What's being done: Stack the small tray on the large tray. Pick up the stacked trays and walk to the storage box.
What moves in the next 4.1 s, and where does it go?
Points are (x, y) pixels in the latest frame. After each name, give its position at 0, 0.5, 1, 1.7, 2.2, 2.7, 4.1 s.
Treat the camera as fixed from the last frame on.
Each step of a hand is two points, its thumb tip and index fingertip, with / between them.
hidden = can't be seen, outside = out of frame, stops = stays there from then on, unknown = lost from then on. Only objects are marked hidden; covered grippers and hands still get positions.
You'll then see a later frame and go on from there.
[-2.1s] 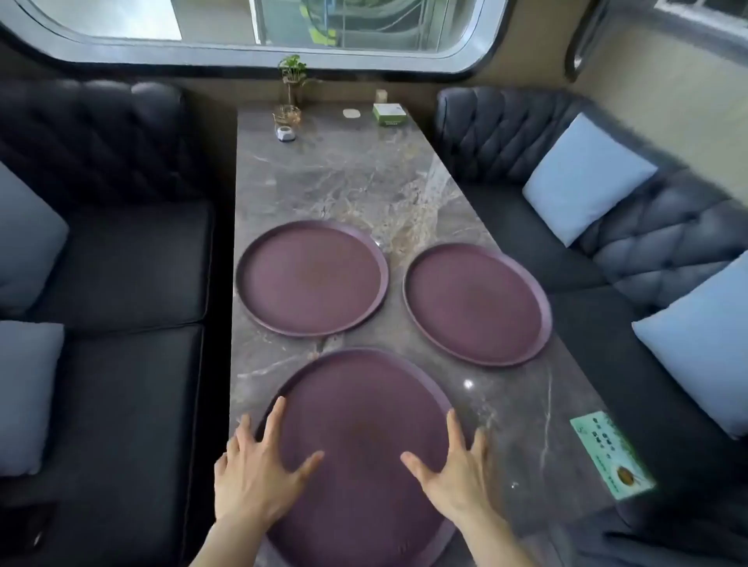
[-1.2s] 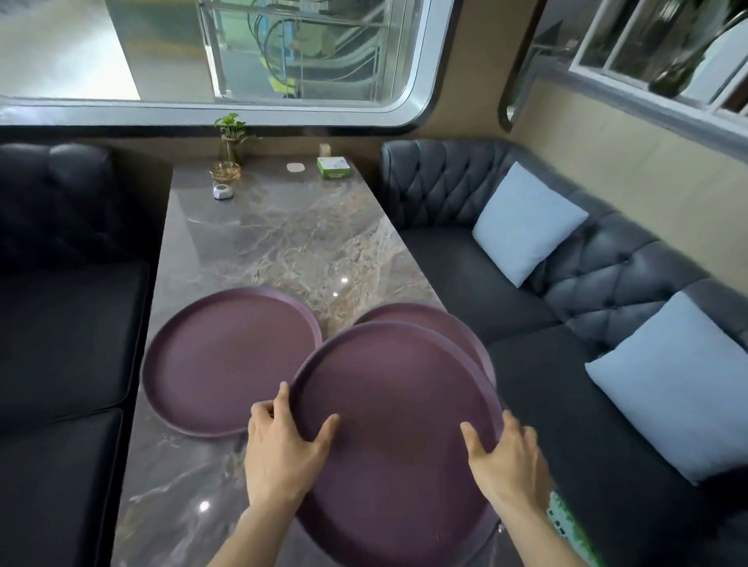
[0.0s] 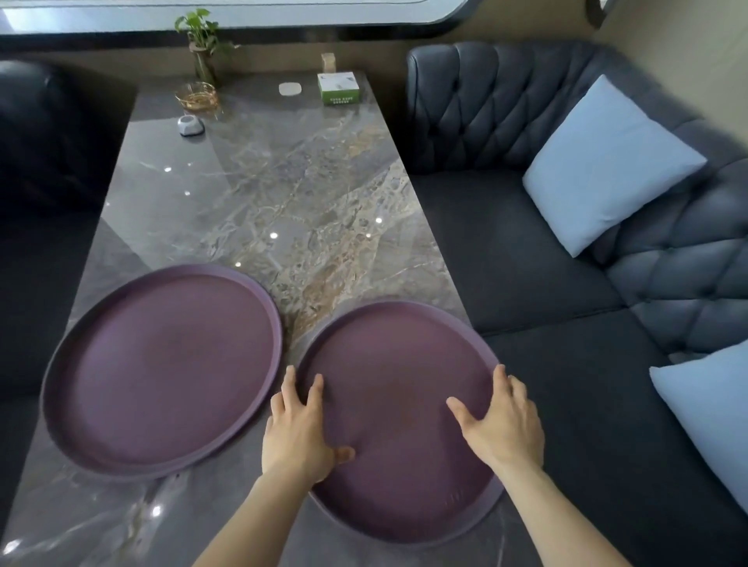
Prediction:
round purple tray: (400, 421) (345, 521) outside (296, 495) (296, 495) (296, 495) hidden
round purple tray: (162, 371) (162, 371) (162, 371) (168, 369) (164, 373) outside outside
left hand: (356, 449)/(317, 370) outside/(230, 483) outside (108, 367)/(34, 366) (69, 367)/(3, 355) outside/(43, 558) outside
right hand: (451, 396)/(507, 363) (373, 548)/(451, 492) outside/(373, 547) (209, 326)/(264, 292) (226, 304)/(289, 290) (314, 555)/(381, 517) outside

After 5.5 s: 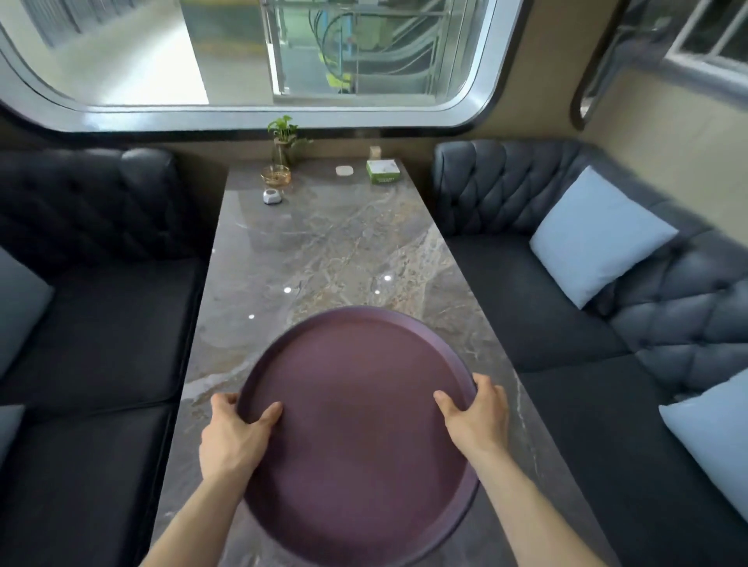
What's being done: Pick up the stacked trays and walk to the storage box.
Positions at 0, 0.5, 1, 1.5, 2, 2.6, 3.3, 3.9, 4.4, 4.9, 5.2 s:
round purple tray: (359, 437) (382, 462) outside hidden hidden hidden hidden hidden hidden hidden hidden
left hand: (281, 405)/(241, 402) (253, 390)/(202, 342) (674, 536)/(555, 396) unknown
right hand: (437, 393)/(472, 378) (531, 419)/(588, 384) outside unknown

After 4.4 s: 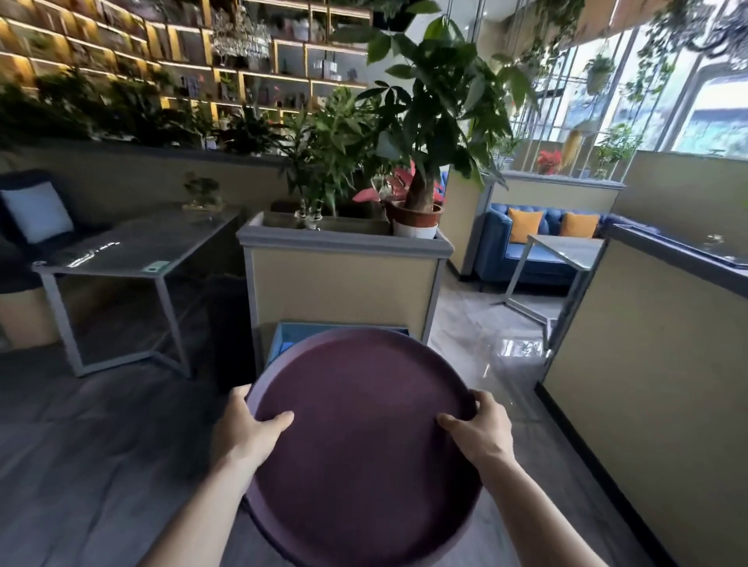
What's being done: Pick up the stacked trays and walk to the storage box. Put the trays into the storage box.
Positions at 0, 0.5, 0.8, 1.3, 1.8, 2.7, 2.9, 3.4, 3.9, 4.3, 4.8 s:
round purple tray: (362, 452) (361, 351) (353, 349) (345, 367) (347, 371) stops
left hand: (291, 412)/(254, 388) (319, 332)/(293, 322) (318, 341)/(291, 336) (316, 362)/(294, 358) (319, 371)/(295, 366) (319, 372)/(294, 364) (318, 372)/(293, 365) (316, 375)/(289, 372) (335, 373)/(290, 364) (357, 385)/(336, 355) (357, 385)/(337, 354)
right hand: (434, 417)/(460, 398) (404, 334)/(418, 327) (392, 334)/(404, 331) (381, 356)/(394, 355) (380, 360)/(394, 359) (371, 373)/(396, 355) (370, 375)/(396, 354) (373, 377)/(396, 355) (365, 379)/(396, 354) (358, 394)/(365, 356) (359, 395)/(365, 357)

